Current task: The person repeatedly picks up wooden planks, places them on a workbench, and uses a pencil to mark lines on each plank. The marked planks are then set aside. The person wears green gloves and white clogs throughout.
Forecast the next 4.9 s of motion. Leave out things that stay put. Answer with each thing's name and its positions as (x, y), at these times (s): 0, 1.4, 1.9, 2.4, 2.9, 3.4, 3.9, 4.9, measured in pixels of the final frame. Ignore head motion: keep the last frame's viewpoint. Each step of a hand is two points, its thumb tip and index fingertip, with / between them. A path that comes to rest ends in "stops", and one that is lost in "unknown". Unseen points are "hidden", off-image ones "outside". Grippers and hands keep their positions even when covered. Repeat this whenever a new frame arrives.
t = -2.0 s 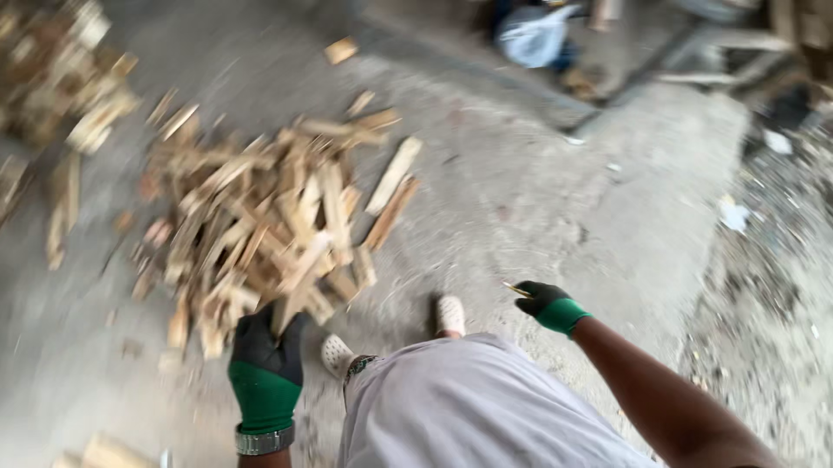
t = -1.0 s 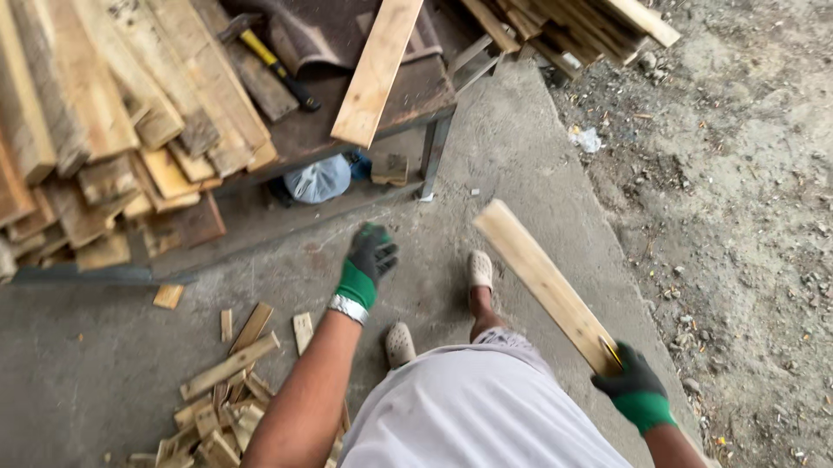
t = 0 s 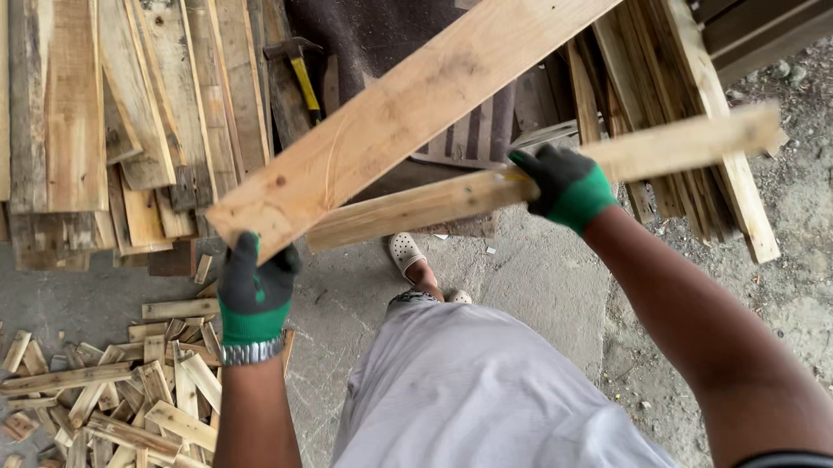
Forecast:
yellow pencil: (510, 175) (478, 108) (471, 109) (467, 114) (463, 111) (368, 229) (341, 247) (345, 248)
wide short pinkish plank: (423, 104) (439, 171) (436, 174) (428, 189) (439, 177) (438, 170) (436, 167) (442, 170)
narrow pale plank with nail holes: (547, 178) (480, 133) (467, 131) (465, 137) (459, 139) (417, 180) (397, 197) (407, 192)
left hand: (244, 240)/(258, 219) (314, 282)/(306, 287) (327, 293)/(323, 292) (324, 295)/(319, 293) (335, 295)/(330, 292) (360, 278)/(350, 277) (361, 276)/(351, 270) (366, 273)/(353, 268)
right hand: (530, 197)/(511, 155) (503, 138)/(465, 98) (500, 136)/(458, 99) (492, 136)/(453, 102) (495, 137)/(450, 106) (409, 248)/(357, 229) (382, 264)/(326, 248) (388, 264)/(328, 248)

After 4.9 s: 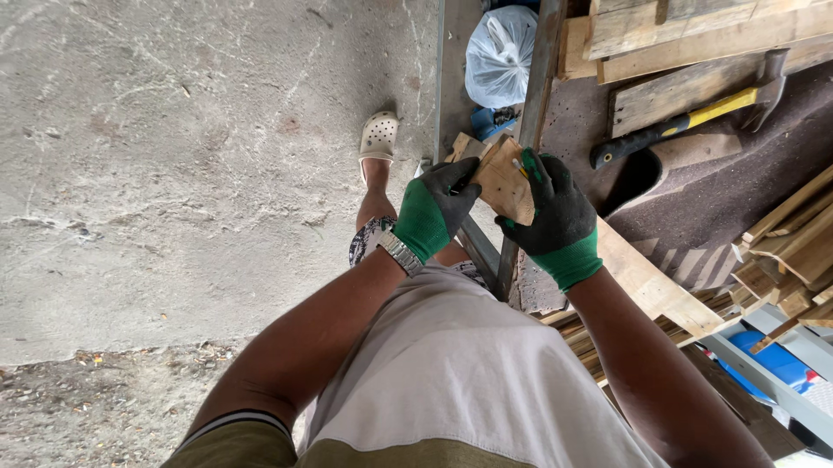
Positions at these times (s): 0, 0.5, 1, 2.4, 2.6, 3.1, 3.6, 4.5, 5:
yellow pencil: (522, 169) (602, 235) (608, 250) (667, 350) (666, 332) (653, 338) (650, 340) (639, 305) (597, 355)
wide short pinkish plank: (566, 234) (569, 232) (526, 216) (510, 186) (508, 187) (500, 187) (505, 182) (527, 182) (513, 161)
narrow pale plank with nail holes: (592, 247) (603, 253) (585, 251) (598, 260) (598, 260) (598, 260) (598, 260) (638, 281) (623, 354)
left hand: (476, 188)/(474, 160) (471, 184)/(469, 158) (427, 165)/(427, 138) (564, 270)/(625, 238) (563, 269)/(623, 240) (559, 268)/(617, 237) (562, 268)/(619, 236) (563, 265)/(638, 230) (544, 263)/(618, 215)
right hand: (497, 224)/(528, 150) (564, 270)/(612, 215) (579, 284)/(627, 247) (664, 348)/(669, 339) (667, 331)/(672, 316) (659, 330)/(657, 317) (655, 335)/(647, 321) (639, 303)/(663, 271) (584, 358)/(615, 348)

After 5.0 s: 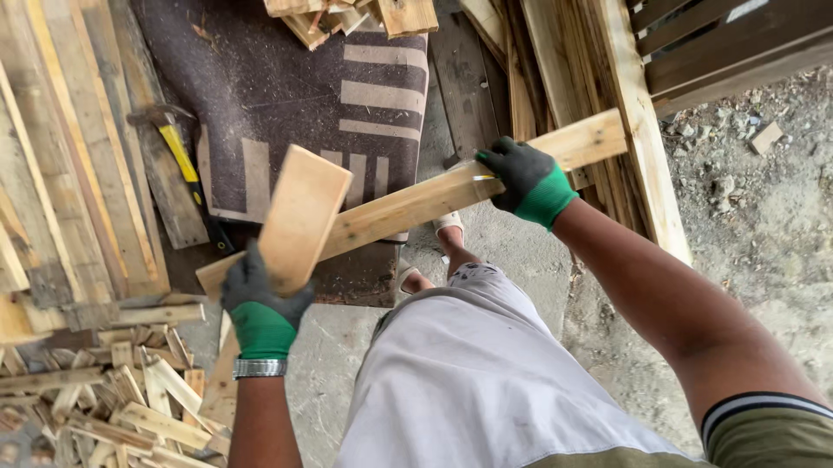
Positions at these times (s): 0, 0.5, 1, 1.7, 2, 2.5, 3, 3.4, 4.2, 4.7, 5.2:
yellow pencil: (489, 178) (482, 178) (772, 288) (653, 145) (603, 98) (545, 87) outside (408, 40) (421, 227) (342, 182) (328, 289)
wide short pinkish plank: (276, 266) (276, 292) (299, 286) (331, 205) (331, 205) (331, 205) (331, 205) (331, 205) (331, 205) (340, 194) (318, 304)
narrow pale plank with nail holes: (423, 202) (434, 206) (688, 222) (628, 62) stops
long pale knotty plank: hidden hidden hidden outside outside outside outside outside (408, 216) (375, 250) (353, 269)
left hand: (311, 287)/(253, 237) (307, 321)/(249, 274) (332, 301)/(277, 254) (367, 93)/(326, 53) outside outside (365, 56)/outside (352, 267)/(348, 228) (224, 396)/(224, 384) (231, 398)/(223, 391) (229, 416)/(235, 404)
right hand: (494, 193)/(479, 157) (496, 192)/(475, 153) (720, 313)/(771, 275) (627, 156)/(665, 125) (593, 104)/(597, 85) (537, 93)/(530, 79) outside (365, 10)/(377, 36) (413, 246)/(418, 257) (372, 209)/(313, 170) (350, 311)/(305, 283)

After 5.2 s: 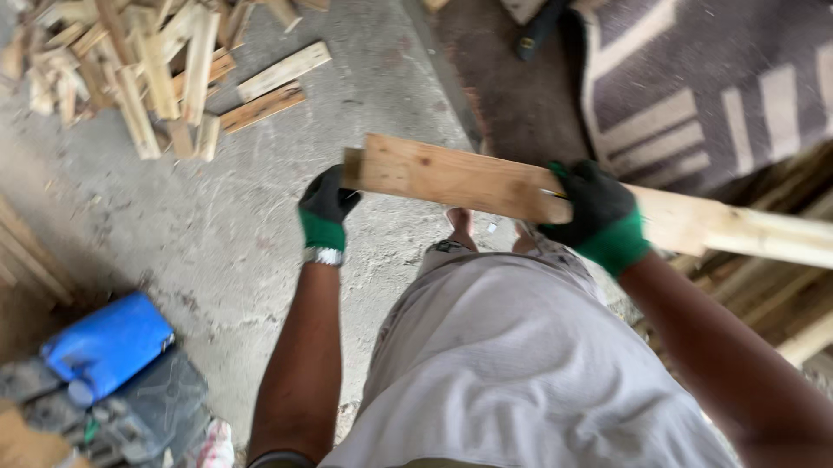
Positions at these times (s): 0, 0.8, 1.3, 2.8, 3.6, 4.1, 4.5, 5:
yellow pencil: (554, 192) (544, 207) (521, 193) (659, 262) (715, 175) (726, 157) (713, 156) (788, 224)
wide short pinkish plank: (536, 192) (486, 200) (508, 193) (494, 195) (517, 159) (521, 157) (506, 157) (518, 160)
long pale knotty plank: (612, 212) (603, 210) (594, 210) (612, 210) (644, 162) (632, 160) (624, 157) (632, 155)
left hand: (328, 163)/(333, 158) (323, 166)/(323, 160) (335, 158)/(338, 150) (329, 172)/(328, 165) (337, 144)/(336, 144) (346, 136)/(347, 139) (341, 142)/(340, 142) (564, 203)/(588, 162)
right hand: (539, 224)/(549, 165) (507, 233)/(515, 171) (513, 227)/(519, 164) (669, 225)/(666, 227) (685, 158)/(698, 159) (677, 159)/(701, 150) (675, 157)/(706, 140) (814, 209)/(776, 208)

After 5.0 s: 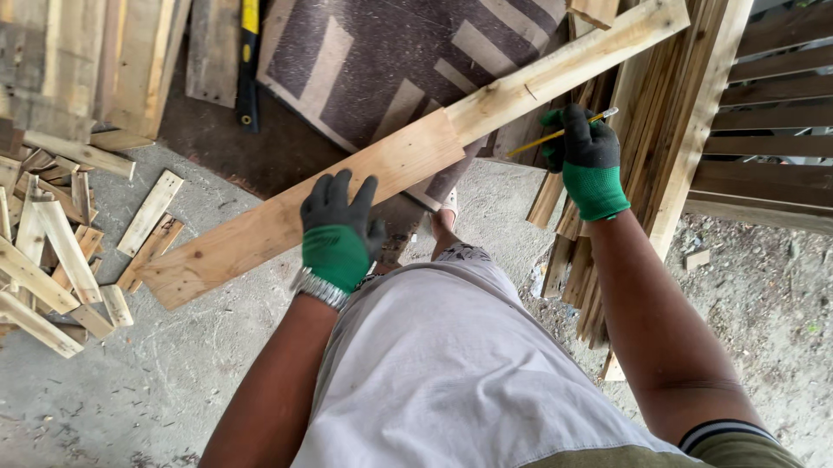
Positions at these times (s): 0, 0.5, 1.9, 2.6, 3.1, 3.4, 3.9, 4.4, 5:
yellow pencil: (562, 133) (544, 131) (495, 132) (482, 164) (671, 373) hidden hidden hidden (669, 171)
wide short pinkish plank: (306, 211) (306, 208) (306, 206) (272, 203) (193, 142) (321, 190) (375, 163) stops
long pale knotty plank: (429, 143) (429, 143) (429, 143) (476, 166) (636, 332) (689, 259) (692, 180) (711, 141) (711, 141)
left hand: (377, 220)/(369, 177) (403, 227)/(370, 174) (402, 226)/(370, 176) (294, 235)/(269, 178) (237, 194)/(146, 104) (351, 219)/(326, 140) (402, 186)/(391, 109) outside outside
right hand: (570, 112)/(547, 125) (529, 133)/(524, 123) (485, 138)/(473, 124) (478, 182)/(474, 142) (632, 383)/(668, 355) (636, 330)/(682, 333) (642, 233)/(679, 240) (649, 237)/(660, 227) (656, 171)/(658, 155)

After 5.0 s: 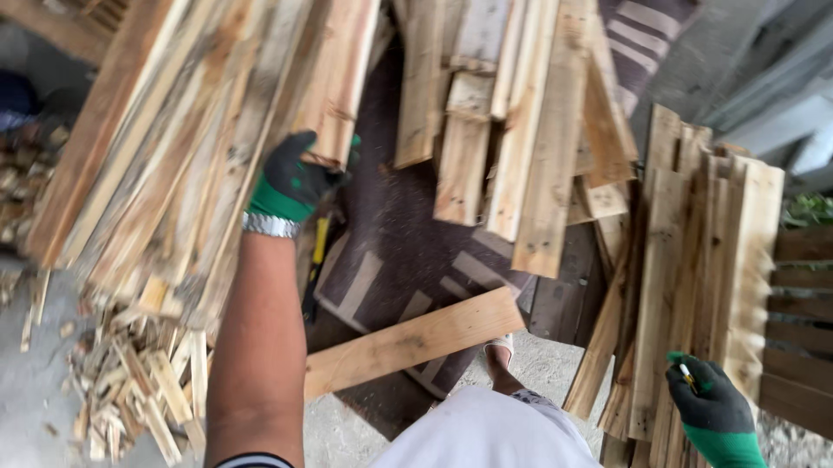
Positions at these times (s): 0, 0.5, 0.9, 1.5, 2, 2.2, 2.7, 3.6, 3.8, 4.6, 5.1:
yellow pencil: (689, 380) (471, 349) (459, 404) (410, 344) (400, 371) (396, 379) (393, 386) (411, 389) (537, 392) (548, 330) hidden
wide short pinkish plank: (397, 347) (397, 347) (397, 347) (404, 347) (395, 380) (391, 384) (382, 392) (371, 396) (375, 395) (385, 365) (392, 364)
reddish plank with splintered pointed end: (341, 58) (332, 238) (469, 371) (435, 386) (415, 380) (409, 385) (397, 393) (393, 388) (405, 382) (428, 343) (441, 341)
left hand: (305, 133)/(332, 128) (295, 397)/(308, 370) outside (258, 440)/(262, 424) (249, 402)/(252, 389) (249, 413)/(254, 393) (253, 418)/(260, 403) (263, 427)/(254, 407) (272, 427)/(256, 401) (267, 412)/(245, 394) (267, 394)/(253, 393)
right hand: (673, 378)/(676, 359) (448, 351)/(448, 303) (427, 414)/(399, 382) (409, 368)/(389, 322) (407, 409)/(386, 353) (401, 412)/(382, 359) (398, 421)/(378, 367) (414, 418)/(408, 366) (504, 380)/(531, 365) (518, 331)/(538, 331) (512, 358)/(502, 292)

